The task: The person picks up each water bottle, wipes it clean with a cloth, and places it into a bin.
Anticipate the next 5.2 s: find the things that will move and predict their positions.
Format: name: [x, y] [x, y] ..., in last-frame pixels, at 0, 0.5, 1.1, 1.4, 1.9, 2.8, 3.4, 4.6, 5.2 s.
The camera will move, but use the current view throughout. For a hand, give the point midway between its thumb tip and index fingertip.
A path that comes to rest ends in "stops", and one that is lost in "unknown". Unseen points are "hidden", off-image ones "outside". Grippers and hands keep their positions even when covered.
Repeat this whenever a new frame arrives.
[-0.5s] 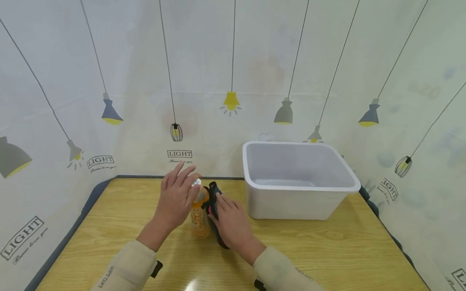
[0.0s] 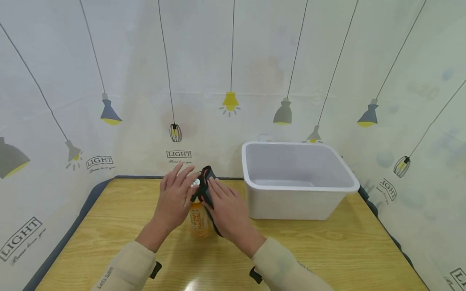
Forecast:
dark folded cloth with pink lining: [209, 200] [209, 199] [213, 213] [220, 216] [220, 216] [209, 200] [210, 205] [221, 217] [218, 215]
right hand: [208, 191] [209, 191] [213, 204] [214, 216] [214, 215] [210, 191] [213, 195] [217, 215] [219, 202]

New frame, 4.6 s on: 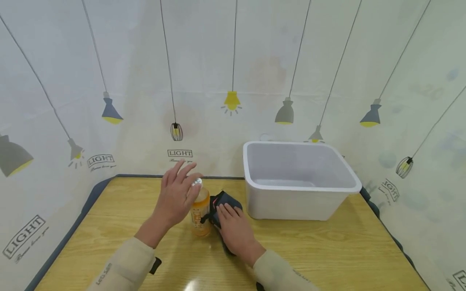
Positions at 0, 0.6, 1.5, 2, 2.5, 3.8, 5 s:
dark folded cloth with pink lining: [222, 216] [219, 214] [211, 200] [212, 202] [217, 216] [211, 201] [223, 218]
right hand: [218, 214] [220, 202] [211, 189] [213, 191] [217, 208] [212, 191] [218, 218]

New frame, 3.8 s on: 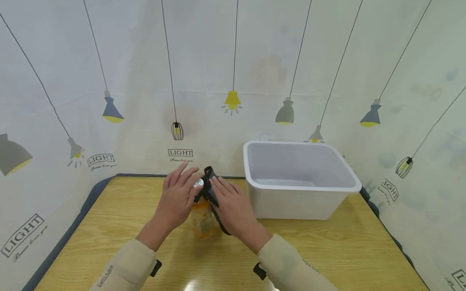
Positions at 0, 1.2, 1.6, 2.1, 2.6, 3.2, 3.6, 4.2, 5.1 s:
orange drink bottle with white cap: [201, 212] [201, 211] [201, 211] [201, 210] [197, 205] [191, 197] [186, 185] [201, 164] [263, 144]
dark folded cloth with pink lining: [212, 200] [224, 218] [224, 217] [240, 227] [235, 241] [229, 251] [230, 254] [235, 256] [235, 256]
left hand: [205, 179] [206, 179] [205, 179] [206, 180] [200, 176] [194, 166] [189, 155] [203, 133] [258, 118]
right hand: [212, 190] [219, 218] [223, 208] [243, 215] [222, 254] [213, 264] [220, 253] [259, 194] [332, 171]

